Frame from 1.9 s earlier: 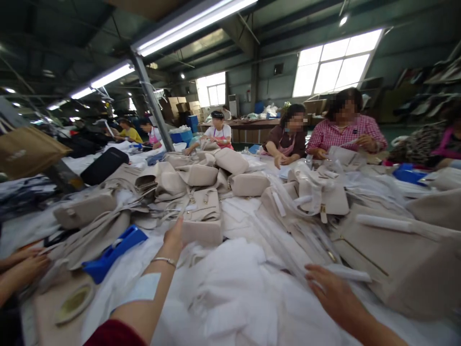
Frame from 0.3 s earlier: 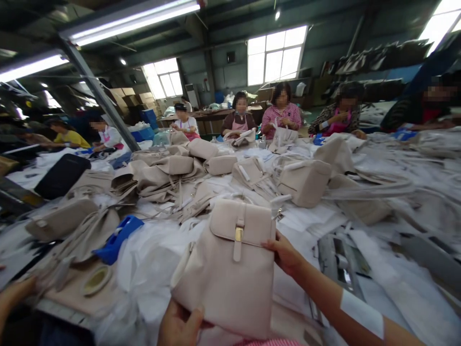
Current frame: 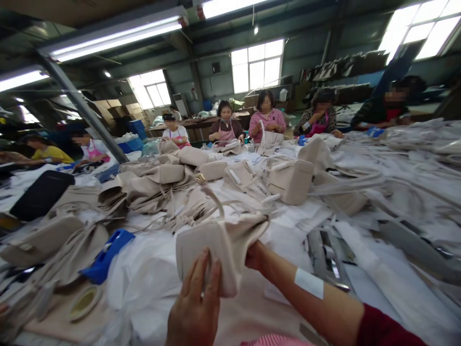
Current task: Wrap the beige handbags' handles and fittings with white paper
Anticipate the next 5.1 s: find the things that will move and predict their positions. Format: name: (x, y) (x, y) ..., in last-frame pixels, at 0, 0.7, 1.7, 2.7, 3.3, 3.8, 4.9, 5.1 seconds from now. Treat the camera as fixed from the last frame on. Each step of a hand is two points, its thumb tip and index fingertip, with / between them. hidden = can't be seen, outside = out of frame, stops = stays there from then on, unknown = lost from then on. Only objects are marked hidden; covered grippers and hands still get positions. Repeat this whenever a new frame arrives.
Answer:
beige handbag with gold zipper: (220, 252) (253, 278) (240, 281) stops
white wrapping paper sheet: hidden hidden hidden (313, 236) (313, 236) (309, 240) (294, 241) (289, 241)
left hand: (211, 293)/(217, 267) (224, 277)/(224, 283) (269, 264)/(268, 269) (277, 264)/(273, 251) (267, 259)/(267, 264) (269, 260)/(272, 266) (272, 262)/(268, 256) (266, 254)/(270, 258)
right hand: (235, 230)/(230, 236) (275, 268)/(266, 267) (270, 284)/(265, 281) (274, 248)/(277, 261) (300, 275)/(305, 278) (296, 261)/(296, 262) (273, 248)/(274, 255) (273, 251)/(274, 257)

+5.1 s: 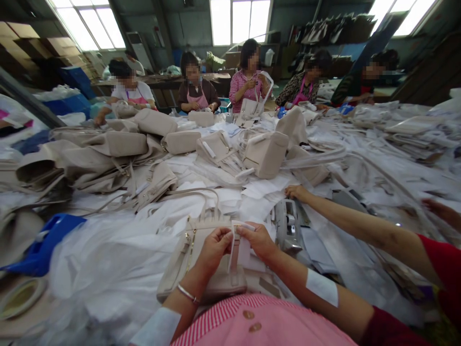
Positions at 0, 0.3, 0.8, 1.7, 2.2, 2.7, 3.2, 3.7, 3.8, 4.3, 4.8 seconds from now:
white wrapping paper sheet: (241, 244) (235, 247) (227, 234) (268, 233) (276, 237) (251, 245) (240, 261) (240, 254) (239, 252) (228, 253) (229, 270)
left hand: (231, 233)/(236, 235) (238, 234)/(244, 242) (239, 237)/(241, 246) (241, 240)/(243, 247) (241, 240)/(243, 246) (242, 247)/(244, 244) (243, 254)/(246, 245) (242, 248)/(244, 251) (241, 245)/(243, 250) (238, 241)/(245, 240) (238, 242)/(250, 246)
right hand: (238, 229)/(240, 234) (237, 231)/(240, 238) (240, 236)/(239, 238) (306, 224)/(304, 228) (300, 244)/(299, 248) (271, 259)/(274, 267) (251, 248)/(255, 259) (251, 248)/(250, 245) (251, 247)/(251, 242) (243, 241)/(247, 249) (246, 234)/(249, 241)

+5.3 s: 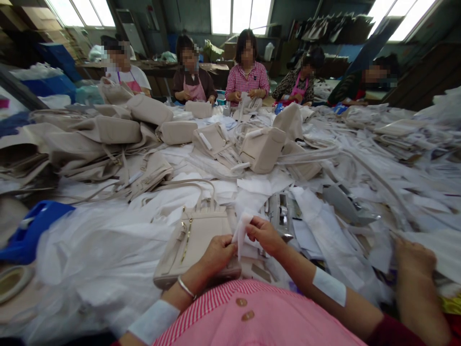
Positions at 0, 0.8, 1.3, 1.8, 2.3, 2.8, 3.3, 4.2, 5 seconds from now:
left hand: (239, 246)/(242, 253) (236, 243)/(236, 253) (236, 241)/(235, 251) (235, 242)/(234, 249) (235, 245)/(236, 248) (234, 243)/(236, 248) (234, 244)/(238, 249) (192, 238)/(190, 240) (186, 241)/(188, 248)
right hand: (244, 229)/(244, 232) (253, 226)/(252, 226) (289, 228)/(289, 232) unknown

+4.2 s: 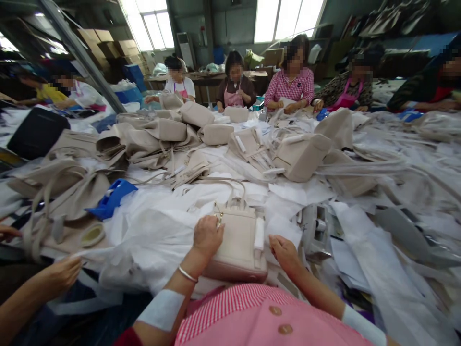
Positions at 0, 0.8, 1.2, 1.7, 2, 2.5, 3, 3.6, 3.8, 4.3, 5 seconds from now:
white wrapping paper sheet: (284, 228) (284, 228) (284, 228) (283, 214) (264, 206) (237, 237) (236, 231) (230, 229) (230, 230) (226, 224) (218, 226)
left hand: (226, 227)/(224, 229) (224, 228)/(223, 235) (228, 226)/(227, 236) (224, 222)/(225, 231) (218, 226)/(222, 229) (226, 229)/(229, 233) (222, 226)/(225, 227) (216, 226)/(218, 226) (217, 226)/(220, 226) (214, 228)/(218, 227) (216, 227)/(219, 218)
right hand: (269, 236)/(274, 250) (224, 216)/(225, 225) (235, 214)/(235, 223) (292, 224)/(295, 222) (276, 197)/(279, 198) (242, 217)/(242, 209) (250, 226)/(252, 234) (303, 210)/(300, 216) (293, 220)/(294, 213) (225, 216)/(224, 221) (217, 222)/(213, 222)

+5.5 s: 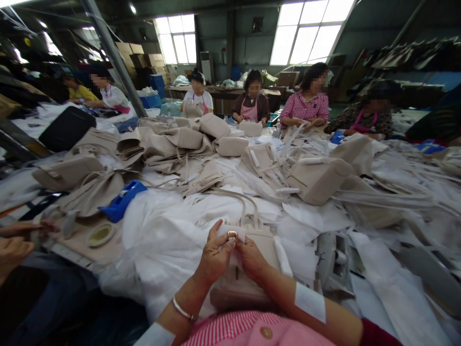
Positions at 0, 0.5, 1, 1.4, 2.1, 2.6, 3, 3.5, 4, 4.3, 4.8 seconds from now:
white wrapping paper sheet: (234, 244) (230, 241) (230, 249) (235, 243) (241, 247) (247, 246) (252, 246) (255, 246) (259, 259) (260, 263) (259, 257)
left hand: (233, 241)/(235, 234) (229, 241)/(213, 218) (223, 234)/(232, 231) (238, 241)/(247, 239) (242, 246)/(244, 255) (246, 249)/(245, 261) (252, 253)/(247, 262) (256, 253)/(250, 262) (257, 264)/(256, 260) (256, 269)/(255, 261) (255, 263)/(255, 251)
right hand: (233, 239)/(227, 234) (231, 239)/(228, 237) (236, 236)/(235, 238) (237, 236)/(236, 240) (246, 247)/(242, 249) (256, 242)/(256, 237) (359, 265)/(359, 273) (351, 297)/(354, 306) (277, 271)/(279, 283) (260, 264)/(262, 273) (263, 264)/(260, 266)

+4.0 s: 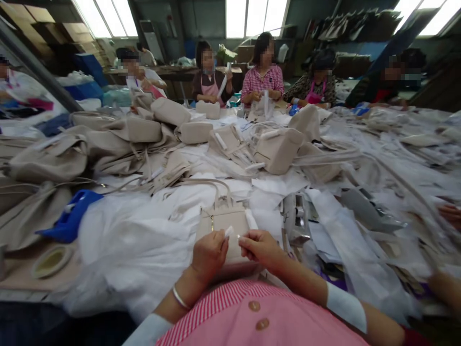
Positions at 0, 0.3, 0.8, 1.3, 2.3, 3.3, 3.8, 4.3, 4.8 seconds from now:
white wrapping paper sheet: (229, 235) (230, 238) (229, 233) (218, 232) (214, 237) (216, 230) (216, 227) (216, 228) (221, 228)
left hand: (227, 240)/(226, 236) (227, 244)/(227, 237) (226, 239)/(226, 229) (216, 230)/(223, 228) (211, 244)/(217, 247) (210, 244)/(215, 248) (212, 241)/(213, 245) (213, 242)/(211, 250) (213, 246)/(214, 249)
right hand: (242, 240)/(245, 249) (230, 239)/(233, 246) (232, 238)/(230, 240) (220, 231)/(223, 237) (218, 228)/(219, 232) (237, 229)/(235, 224) unknown

